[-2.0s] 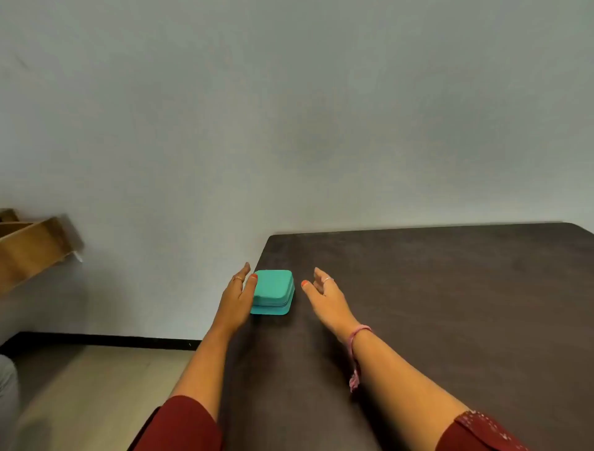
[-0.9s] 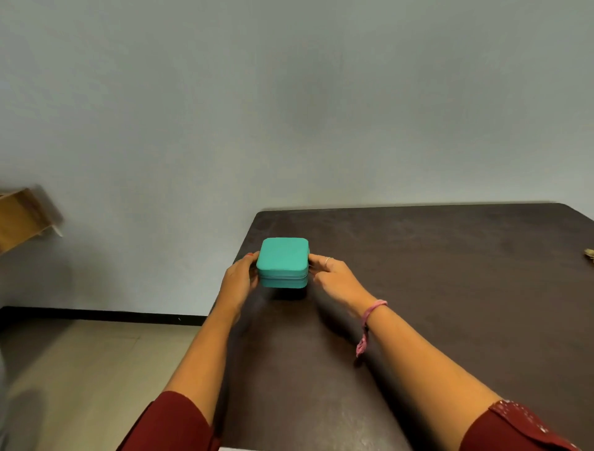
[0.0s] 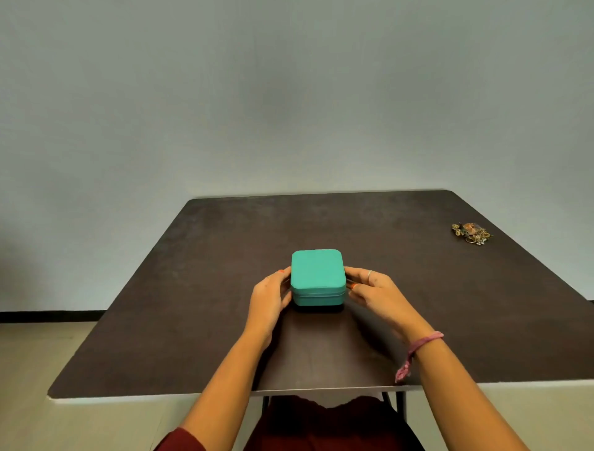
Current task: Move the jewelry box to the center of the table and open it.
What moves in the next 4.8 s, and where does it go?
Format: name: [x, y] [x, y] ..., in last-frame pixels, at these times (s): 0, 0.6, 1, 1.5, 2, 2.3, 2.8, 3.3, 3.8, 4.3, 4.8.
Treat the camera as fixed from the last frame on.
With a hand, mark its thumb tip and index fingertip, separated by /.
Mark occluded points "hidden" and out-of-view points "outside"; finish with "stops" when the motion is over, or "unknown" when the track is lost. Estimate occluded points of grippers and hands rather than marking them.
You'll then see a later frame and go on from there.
teal jewelry box: [318, 277] [334, 303] stops
left hand: [285, 273]/[299, 266] [300, 295]/[310, 287] [345, 340]/[317, 266] [343, 334]/[323, 268] [342, 333]/[322, 269] [342, 333]/[322, 269] [343, 334]/[315, 265] [325, 342]/[304, 298] [352, 325]/[342, 331] [297, 317]/[294, 325] [303, 276]/[302, 278]
right hand: [355, 293]/[335, 271] [372, 312]/[356, 295] [360, 288]/[338, 272] [349, 275]/[341, 281] [353, 277]/[343, 279] [369, 281]/[360, 283] [363, 330]/[358, 326] [379, 293]/[379, 313] [344, 295]/[340, 276] stops

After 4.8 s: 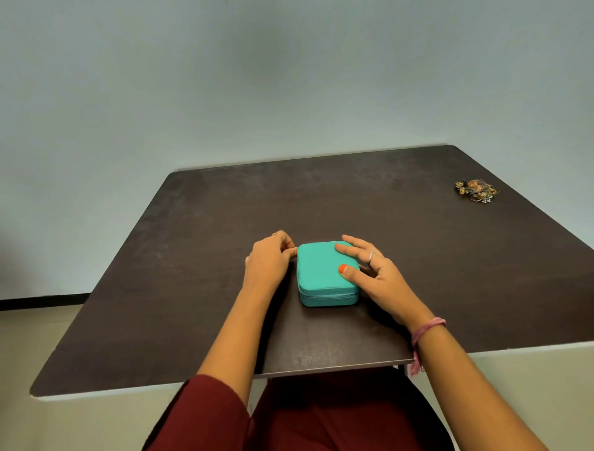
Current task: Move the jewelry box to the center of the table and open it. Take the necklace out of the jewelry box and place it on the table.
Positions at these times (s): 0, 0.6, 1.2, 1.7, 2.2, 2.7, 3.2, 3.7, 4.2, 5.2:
teal jewelry box: [328, 273] [329, 273] [327, 254] [324, 252] [321, 253] [318, 252] [322, 262] stops
gold necklace with ring pendant: hidden hidden [336, 229] [333, 227] [329, 225] [333, 213] [359, 216] [380, 209] [406, 193] [409, 170]
left hand: [293, 248]/[292, 251] [281, 252]/[286, 235] [294, 258]/[309, 226] [296, 254]/[303, 223] [291, 254]/[301, 226] [291, 253]/[301, 228] [285, 243]/[291, 225] [324, 194]/[334, 175] [371, 208]/[378, 191] [375, 244]/[392, 207]
right hand: [341, 267]/[334, 246] [351, 296]/[337, 245] [350, 210]/[343, 241] [338, 217]/[341, 213] [334, 219]/[338, 220] [338, 195]/[340, 195] [367, 159]/[368, 162] [399, 133]/[392, 123] [417, 118]/[397, 95] [442, 130]/[400, 95]

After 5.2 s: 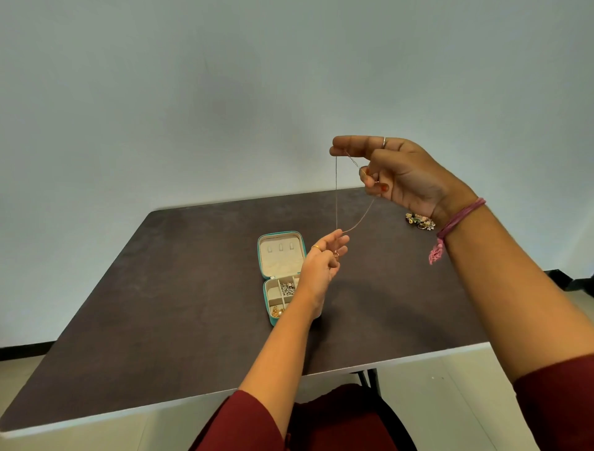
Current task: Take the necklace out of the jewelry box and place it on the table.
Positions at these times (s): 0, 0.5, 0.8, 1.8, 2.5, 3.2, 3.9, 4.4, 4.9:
gold necklace with ring pendant: [351, 203] [347, 208] [346, 208] [361, 210] [368, 214] [378, 212] [379, 218] [372, 214] [372, 216]
left hand: [332, 264]/[344, 233] [340, 226]/[342, 228] [325, 230]/[327, 232] [326, 255]/[332, 239] [341, 260]/[341, 248] [349, 273]/[349, 259] [340, 278]/[340, 262] [338, 275]/[343, 268] [337, 278]/[341, 271]
right hand: [367, 173]/[336, 149] [366, 187]/[330, 166] [364, 175]/[341, 165] [382, 169]/[354, 152] [379, 169]/[356, 158] [392, 158]/[375, 144] [397, 159]/[386, 149] [394, 162]/[379, 146] [392, 160]/[377, 149]

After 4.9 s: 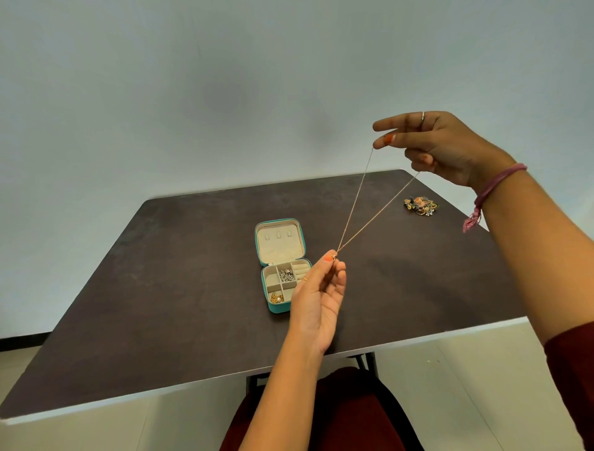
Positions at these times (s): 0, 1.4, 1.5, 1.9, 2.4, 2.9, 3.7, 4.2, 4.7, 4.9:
gold necklace with ring pendant: [371, 199] [355, 198] [353, 201] [353, 211] [357, 210] [359, 214] [346, 265] [338, 263] [333, 257] [333, 259]
left hand: [335, 262]/[340, 255] [330, 264]/[332, 257] [330, 268]/[328, 256] [333, 279]/[334, 270] [341, 280]/[336, 268] [346, 285]/[338, 272] [356, 319]/[356, 318] [352, 312]/[349, 310] stops
right hand: [391, 141]/[376, 129] [380, 130]/[367, 121] [379, 135]/[365, 129] [367, 148]/[356, 144] [366, 145]/[359, 138] [356, 145]/[354, 138] [325, 226]/[329, 223] [322, 237]/[323, 236] [315, 240]/[315, 236] [315, 239]/[315, 237]

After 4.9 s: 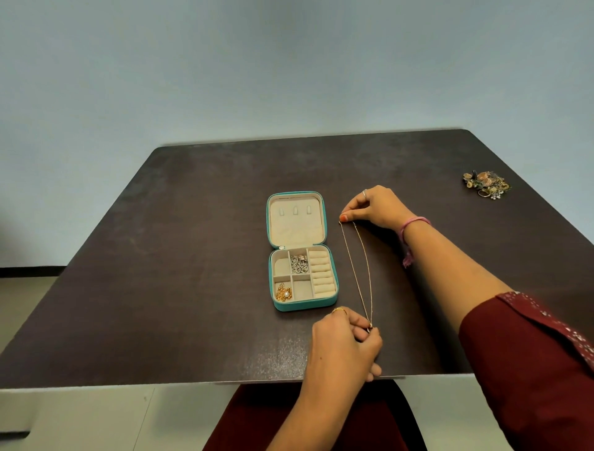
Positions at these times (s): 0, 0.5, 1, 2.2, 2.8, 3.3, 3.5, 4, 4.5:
gold necklace with ring pendant: [360, 272] [357, 274] [353, 296] stops
silver necklace with pendant: [300, 264] [300, 264] [300, 264] [298, 264] [294, 262] [300, 272] [300, 277] [298, 275] [299, 267]
left hand: [377, 327]/[370, 327] [375, 324]/[368, 323] [362, 313]/[353, 322] [291, 307]/[283, 298] [268, 291]/[269, 287] [286, 256]/[290, 244] [272, 265]/[280, 254] [277, 268]/[282, 262] [288, 270]/[292, 254]
right hand: [341, 218]/[340, 215] [342, 215]/[344, 213] [351, 206]/[348, 206] [302, 247]/[305, 242] [295, 236]/[297, 240] [305, 220]/[299, 217] [311, 250]/[303, 248] [303, 282]/[303, 279] [303, 230]/[289, 228]

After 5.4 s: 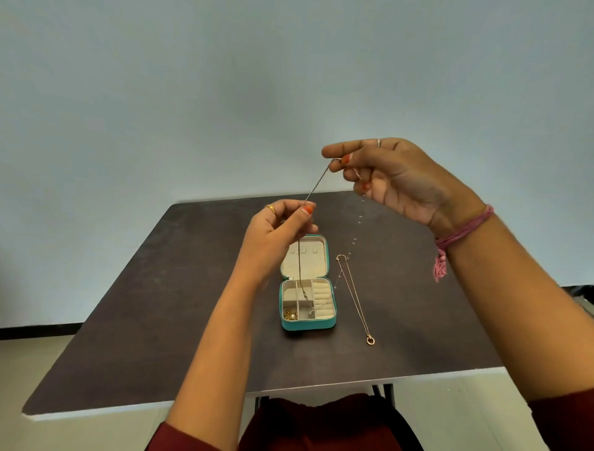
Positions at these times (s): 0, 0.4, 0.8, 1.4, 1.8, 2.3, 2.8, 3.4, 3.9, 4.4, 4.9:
silver necklace with pendant: [327, 232] [337, 222] [358, 187] [350, 193] [334, 196] [326, 202] [321, 200] [349, 173] [375, 151] [384, 170] [397, 193]
left hand: [306, 208]/[313, 204] [304, 205]/[306, 203] [304, 211]/[306, 209] [272, 190]/[280, 193] [286, 126]/[296, 112] [323, 114]/[343, 100] [329, 89]/[334, 76] [342, 170]/[348, 164] [337, 243]/[338, 243] [350, 267]/[355, 263] [358, 288]/[360, 281]
right hand: [344, 163]/[325, 156] [356, 151]/[343, 133] [386, 94]/[365, 79] [427, 150]/[415, 125] [388, 219]/[384, 209] [360, 244]/[348, 244] [343, 99]/[330, 94] [381, 36]/[372, 45] [431, 5]/[424, 3] [436, 70]/[415, 48] [432, 92]/[431, 86]

